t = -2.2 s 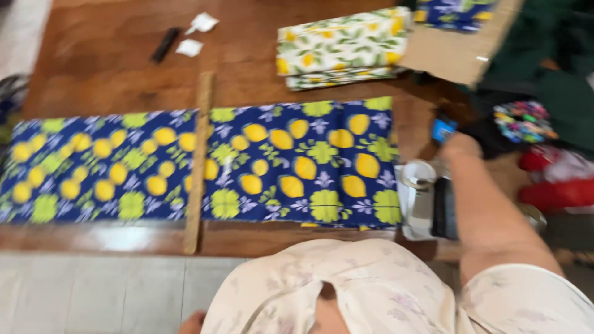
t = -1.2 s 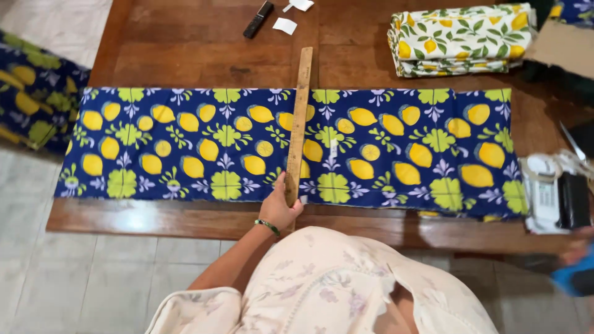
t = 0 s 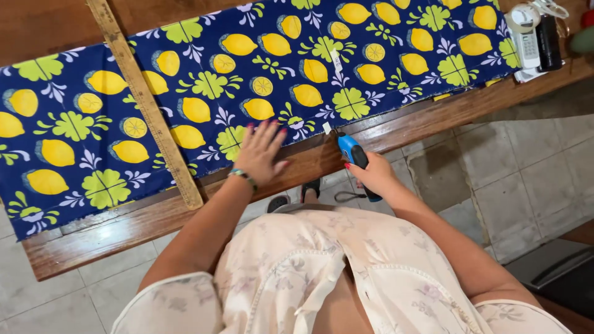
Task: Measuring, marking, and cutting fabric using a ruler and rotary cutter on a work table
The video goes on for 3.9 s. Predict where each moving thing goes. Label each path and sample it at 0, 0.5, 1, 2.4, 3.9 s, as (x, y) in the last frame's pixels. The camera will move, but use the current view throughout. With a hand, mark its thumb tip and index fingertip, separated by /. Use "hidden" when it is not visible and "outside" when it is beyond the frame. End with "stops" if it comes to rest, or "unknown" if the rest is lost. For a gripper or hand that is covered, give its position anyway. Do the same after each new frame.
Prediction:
blue electric fabric cutter: (355, 157) (351, 152) (349, 151) (384, 134) (351, 156)
left hand: (289, 163)/(285, 132) (311, 165)/(311, 132) stops
right hand: (351, 168)/(358, 162) (348, 159)/(354, 160) (341, 164)/(351, 164) (381, 143)/(386, 138) (343, 167)/(359, 156)

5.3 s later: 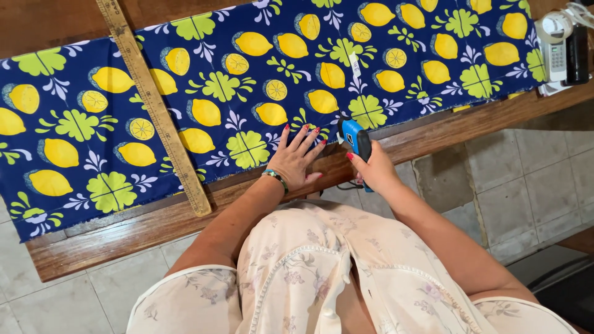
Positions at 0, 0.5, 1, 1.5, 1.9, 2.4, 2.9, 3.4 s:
blue electric fabric cutter: (357, 144) (352, 120) (345, 91) (336, 62) (327, 39) (318, 11) outside (399, 29)
right hand: (350, 155)/(361, 148) (346, 133)/(358, 126) (340, 106)/(352, 100) (330, 76)/(342, 74) (323, 55)/(335, 54) (315, 28)/(327, 27) outside (386, 37)/(388, 39)

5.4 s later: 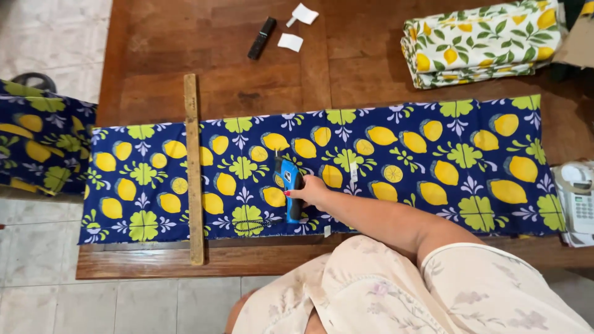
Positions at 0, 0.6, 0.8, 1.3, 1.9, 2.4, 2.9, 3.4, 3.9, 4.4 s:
blue electric fabric cutter: (291, 186) (295, 171) stops
navy lemon-print fabric piece: (441, 169) (441, 169) (441, 169) (450, 169) (454, 170) (451, 173) (435, 172) (428, 175) (447, 169) (451, 169)
left hand: (264, 323)/(262, 311) (316, 197)/(321, 198) (362, 175)/(367, 164) (399, 108)/(388, 100) (423, 112)/(405, 112) (434, 117)/(430, 111) (316, 130)/(311, 127) (418, 122)/(412, 102) (507, 106)/(495, 96) (502, 108)/(473, 105)
right hand: (287, 193)/(295, 184) (394, 204)/(392, 213) (426, 232)/(418, 237) (403, 218)/(388, 226) (475, 220)/(459, 216) (448, 229)/(438, 244) (352, 243)/(346, 245) (506, 246)/(510, 244) (512, 237)/(515, 236) (511, 223)/(507, 240)

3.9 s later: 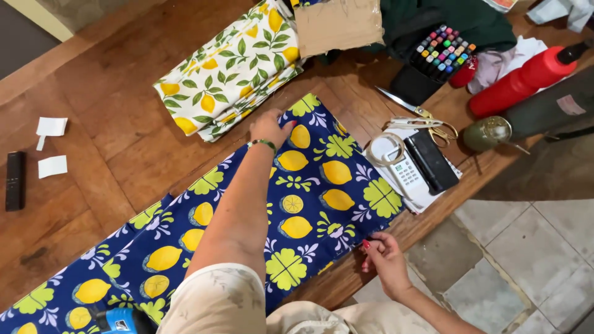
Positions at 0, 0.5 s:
left hand: (293, 122)/(282, 115) (291, 125)/(274, 129)
right hand: (367, 244)/(372, 238) (360, 230)/(365, 251)

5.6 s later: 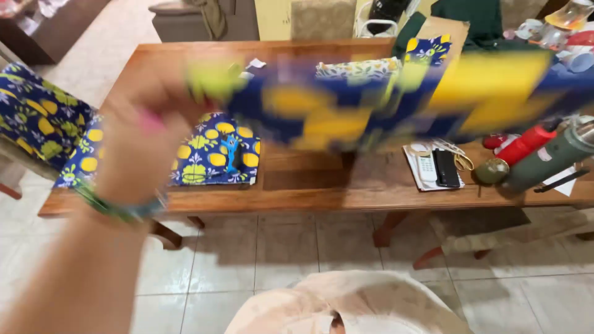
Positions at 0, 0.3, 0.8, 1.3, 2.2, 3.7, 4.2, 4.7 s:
navy lemon-print fabric piece: (371, 104) (336, 186) (356, 147) (340, 148) (341, 50) (333, 160) (330, 138) (332, 146)
left hand: (230, 136)/(242, 124) (269, 224)/(274, 220) (299, 118)/(298, 110) (301, 153)/(288, 143) (277, 20)/(285, 11) (283, 203)/(287, 199) (289, 143)/(291, 148) (293, 161)/(294, 159)
right hand: (581, 132)/(568, 134) (426, 225)/(425, 220) (433, 128)/(437, 121) (376, 136)/(382, 128) (417, 17)/(409, 17) (392, 223)/(392, 208) (379, 146)/(377, 151) (375, 166)/(378, 167)

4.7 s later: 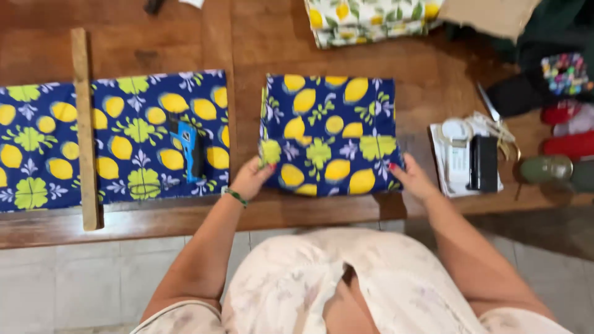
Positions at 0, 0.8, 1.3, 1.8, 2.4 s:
navy lemon-print fabric piece: (330, 135) (327, 155) (328, 157) (326, 148) (326, 150)
left hand: (276, 165)/(278, 159) (273, 219)/(281, 192) (258, 132)/(253, 129) (266, 146)/(244, 123) (253, 174)/(271, 157)
right hand: (388, 163)/(392, 161) (387, 213)/(380, 192) (392, 133)/(400, 114) (385, 136)/(401, 114) (379, 176)/(383, 148)

